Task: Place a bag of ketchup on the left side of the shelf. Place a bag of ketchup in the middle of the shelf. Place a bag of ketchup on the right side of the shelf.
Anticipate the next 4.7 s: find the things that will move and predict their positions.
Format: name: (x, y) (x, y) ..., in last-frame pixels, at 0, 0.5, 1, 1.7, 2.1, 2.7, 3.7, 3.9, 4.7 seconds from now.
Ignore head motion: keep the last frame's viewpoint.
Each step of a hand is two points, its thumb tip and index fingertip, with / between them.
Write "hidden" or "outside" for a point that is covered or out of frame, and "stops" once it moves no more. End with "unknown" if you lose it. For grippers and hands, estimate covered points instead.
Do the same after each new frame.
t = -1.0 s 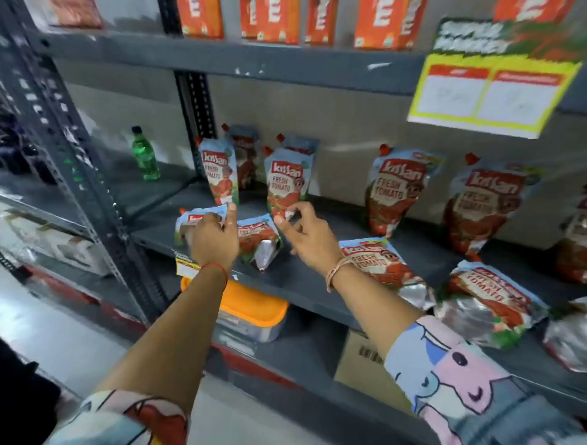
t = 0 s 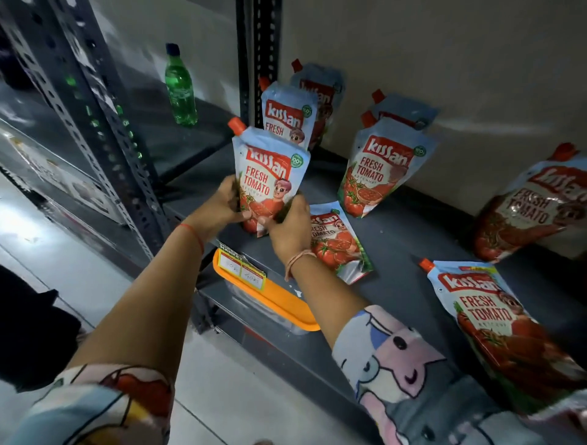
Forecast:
small Kissan ketchup pouch: (266, 182) (259, 194) stops
small Kissan ketchup pouch: (335, 241) (328, 245) (332, 210) (330, 214) stops
large Kissan ketchup pouch: (495, 328) (495, 328) (495, 328) (505, 336) (529, 317) (551, 307) (569, 321) stops
left hand: (255, 220)/(250, 184) (317, 236)/(309, 260) (312, 252)/(304, 216) (504, 336)/(490, 345) (545, 374)/(507, 317) (498, 365)/(485, 319) outside outside outside
right hand: (261, 219)/(285, 200) (342, 232)/(339, 254) (321, 255)/(339, 247) (519, 330)/(523, 326) (538, 325)/(553, 305) (532, 415)/(562, 386) outside outside outside

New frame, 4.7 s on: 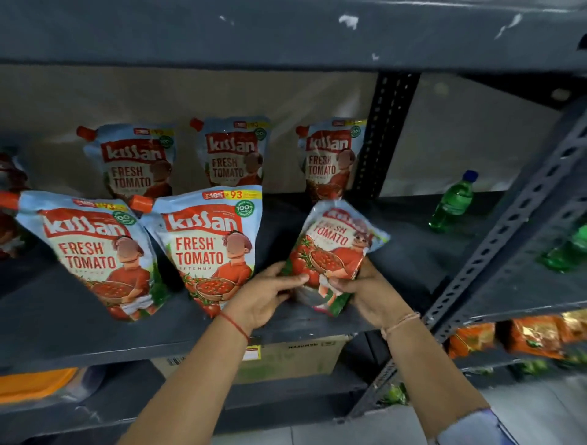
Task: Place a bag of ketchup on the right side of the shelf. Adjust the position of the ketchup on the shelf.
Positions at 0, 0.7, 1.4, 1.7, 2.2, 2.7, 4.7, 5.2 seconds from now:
large Kissan ketchup pouch: (99, 257) (99, 257) (99, 257) (99, 257) (99, 257) (109, 259) (116, 259) (116, 259)
large Kissan ketchup pouch: (209, 250) (209, 250) (209, 250) (228, 250) (240, 252) (240, 252) hidden hidden
large Kissan ketchup pouch: (332, 255) (365, 242) (386, 242) (386, 242) (386, 242) (386, 242) hidden hidden
left hand: (308, 282)/(308, 268) (355, 302)/(335, 257) (224, 329)/(181, 300) (248, 313)/(228, 269) (124, 337)/(91, 316) (116, 320)/(101, 280) outside outside
right hand: (327, 286)/(330, 256) (360, 295)/(373, 263) (233, 325)/(261, 266) (238, 305)/(253, 272) (196, 355)/(224, 316) (135, 313)/(157, 284) outside outside

